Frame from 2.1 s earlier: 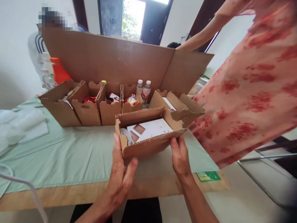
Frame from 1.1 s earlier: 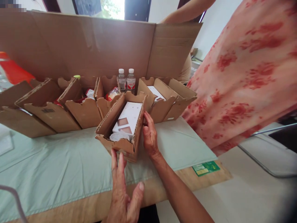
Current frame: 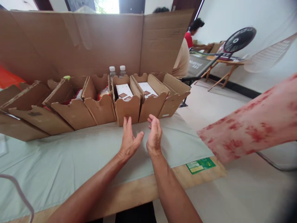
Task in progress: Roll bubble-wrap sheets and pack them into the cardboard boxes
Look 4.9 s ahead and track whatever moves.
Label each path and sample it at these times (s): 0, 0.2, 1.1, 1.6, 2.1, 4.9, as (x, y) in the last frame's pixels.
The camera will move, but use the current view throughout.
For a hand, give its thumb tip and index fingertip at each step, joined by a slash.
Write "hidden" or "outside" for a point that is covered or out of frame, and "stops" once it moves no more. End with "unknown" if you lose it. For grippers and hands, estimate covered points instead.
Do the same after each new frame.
cardboard box with white carton: (126, 101) (122, 85) stops
cardboard box with red snack bag: (101, 101) (101, 101) (100, 101) (40, 158) (91, 153) (128, 113)
left hand: (142, 132)/(131, 117) (141, 131)/(132, 119) (88, 180)/(94, 170) (66, 216)/(69, 203) (77, 212)/(65, 197) (55, 191)/(60, 184)
right hand: (155, 118)/(148, 115) (152, 119)/(146, 116) (102, 103)/(98, 103) (20, 207)/outside (104, 135)/(103, 126) outside

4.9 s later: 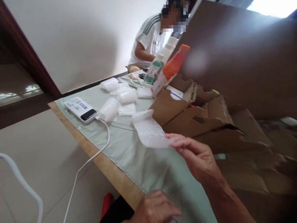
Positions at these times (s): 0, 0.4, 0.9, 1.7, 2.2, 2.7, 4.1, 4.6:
bubble-wrap sheet: (149, 131) outside outside outside outside outside (208, 220) (204, 212)
left hand: (177, 222)/(185, 221) (172, 218)/(178, 206) outside/(206, 219) outside/(188, 196) outside/(206, 200) outside/(206, 221) outside outside/(194, 211)
right hand: (176, 145)/(172, 147) outside outside outside outside outside outside outside

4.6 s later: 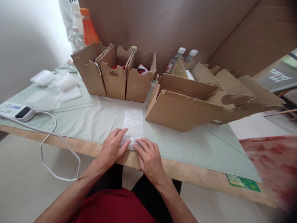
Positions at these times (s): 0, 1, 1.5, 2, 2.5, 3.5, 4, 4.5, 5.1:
cardboard box with red snack bag: (183, 105) (183, 105) (183, 105) (183, 105) (183, 105) (190, 109) (191, 106) (183, 108) (140, 79)
bubble-wrap sheet: (133, 128) (133, 132) (133, 132) (132, 143) (166, 146) (167, 110) (167, 95) (166, 97) (147, 102)
left hand: (126, 140)/(128, 131) (124, 141)/(129, 138) (124, 132)/(125, 128) (130, 140)/(127, 134) (152, 124)/(148, 110) (162, 113)/(170, 109) (162, 111)/(168, 103) (168, 109)/(156, 93) unknown
right hand: (139, 150)/(132, 145) (140, 142)/(135, 137) (136, 143)/(133, 138) (138, 148)/(135, 145) (172, 148)/(166, 148) (163, 96)/(164, 100) (178, 91)/(167, 89) (201, 123)/(206, 116) (180, 109)/(181, 96)

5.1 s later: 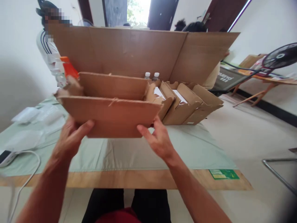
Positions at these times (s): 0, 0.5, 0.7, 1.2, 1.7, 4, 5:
cardboard box with red snack bag: (113, 108) (126, 134) (137, 137) (131, 128) (136, 118) (138, 93) (138, 93)
cardboard box with maroon packet: (119, 99) (119, 99) (119, 99) (119, 99) (119, 99) (137, 139) (152, 123)
bubble-wrap sheet: (125, 123) (103, 133) (119, 139) (124, 136) (132, 126) hidden hidden
right hand: (144, 128)/(145, 116) (145, 147)/(148, 131) (156, 139)/(158, 128) (148, 128)/(150, 116) (157, 126)/(151, 120) (164, 148)/(161, 144) (165, 137)/(165, 133)

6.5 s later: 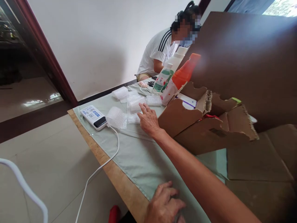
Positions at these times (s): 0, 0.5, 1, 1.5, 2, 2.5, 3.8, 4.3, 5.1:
long bubble-wrap sheet: (136, 105) (164, 123) outside outside outside outside outside outside outside
left hand: (181, 221)/(189, 207) (169, 205)/(156, 169) outside outside outside outside (177, 222)/(164, 212) (215, 193)/(215, 168) outside/(188, 212)
right hand: (142, 117)/(136, 117) (190, 141)/(186, 132) unknown

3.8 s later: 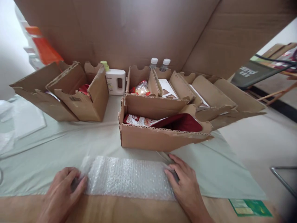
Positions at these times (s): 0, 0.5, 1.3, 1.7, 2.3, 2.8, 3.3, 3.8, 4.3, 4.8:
cardboard box with maroon packet: (162, 125) (162, 125) (162, 125) (162, 125) (162, 125) (162, 125) (162, 125) (162, 125) (162, 125) (159, 130)
long bubble-wrap sheet: (128, 177) (107, 191) (98, 167) (98, 166) (94, 170) (96, 179) (98, 182) (90, 215) outside (273, 153)
left hand: (83, 177)/(79, 178) (92, 138)/(85, 122) (83, 187)/(83, 165) (88, 183)/(87, 160) (80, 188)/(86, 174) (80, 203)/(87, 191) (78, 215)/(84, 188) outside/(93, 187) (122, 182)/(111, 154) (122, 154)/(130, 153)
right hand: (168, 168)/(168, 168) outside/(129, 199) outside/(115, 218) (105, 200)/(98, 188) (105, 203)/(100, 194) (105, 197)/(101, 189) (105, 196)/(103, 184) outside/(111, 195) outside (231, 147)/(235, 127)

